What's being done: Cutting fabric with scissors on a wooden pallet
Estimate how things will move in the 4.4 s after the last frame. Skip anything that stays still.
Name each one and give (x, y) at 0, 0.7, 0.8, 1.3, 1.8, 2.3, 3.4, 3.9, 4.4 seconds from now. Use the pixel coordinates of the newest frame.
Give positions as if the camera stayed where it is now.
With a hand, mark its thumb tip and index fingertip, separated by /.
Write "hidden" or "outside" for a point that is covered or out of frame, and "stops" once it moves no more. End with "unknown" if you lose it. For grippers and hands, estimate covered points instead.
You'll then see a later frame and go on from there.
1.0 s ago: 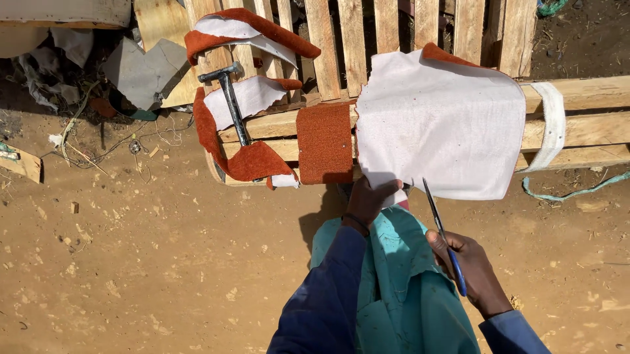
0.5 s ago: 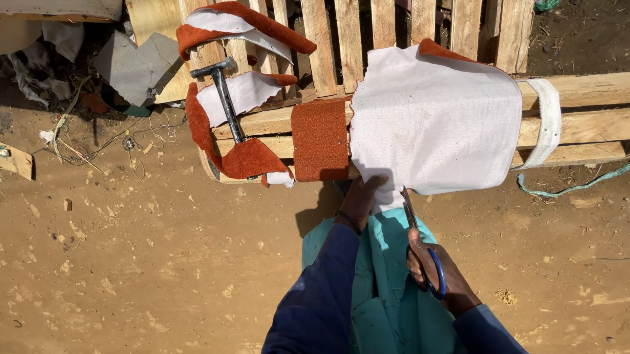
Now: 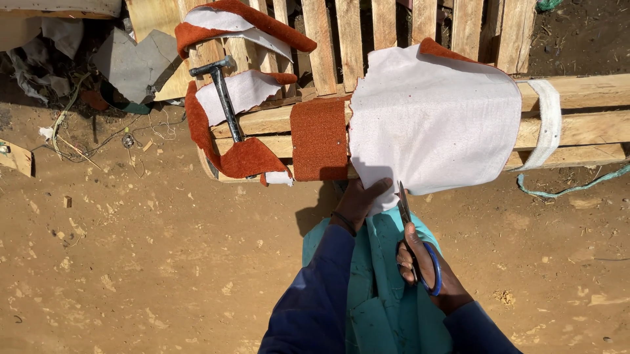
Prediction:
blue-handled scissors: (413, 236) (405, 222) (406, 216) (402, 201) (400, 185) (400, 183) (393, 160) (396, 169) (396, 196)
large white and rust fabric piece: (434, 120) (432, 123) (433, 124) (425, 129) (419, 131) (418, 140) (411, 134) (414, 125) (400, 123)
left hand: (389, 182)/(390, 175) (386, 193)/(381, 195) (387, 192)/(386, 195) (384, 199)/(378, 206) (377, 207)/(370, 215) (380, 223)/(371, 229) (351, 210)/(334, 209) (377, 122)/(352, 129) (386, 164)/(380, 161)
right hand: (409, 224)/(409, 257) (392, 212)/(406, 247) (395, 203)/(400, 238) (391, 190)/(398, 224) (385, 174)/(392, 212) (388, 170)/(394, 208) (380, 151)/(390, 189) (379, 161)/(392, 196) (380, 192)/(394, 217)

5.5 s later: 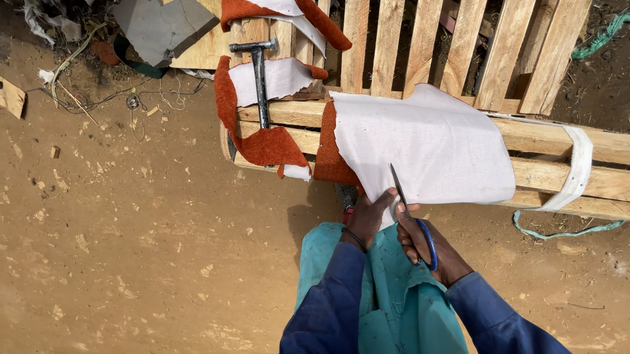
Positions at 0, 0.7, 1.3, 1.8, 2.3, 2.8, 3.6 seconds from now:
blue-handled scissors: (408, 215) (387, 206) (386, 178) (389, 166) (393, 141) (422, 88) (426, 131)
large white and rust fabric piece: (421, 148) (406, 152) (404, 158) (408, 159) (407, 163) (407, 171) (382, 135)
white and rust fabric strip: hidden hidden hidden hidden hidden (370, 186) (320, 131)
left hand: (398, 182)/(397, 185) (378, 211)/(378, 207) (388, 221)/(385, 219) (380, 247)/(379, 233) (381, 255)/(379, 246) (381, 256)/(380, 245) (306, 74)/(293, 82)
right hand: (393, 205)/(406, 234) (373, 192)/(381, 225) (375, 163)/(385, 196) (379, 154)/(391, 185) (382, 128)/(396, 157) (411, 72)/(418, 107) (419, 147)/(438, 148)

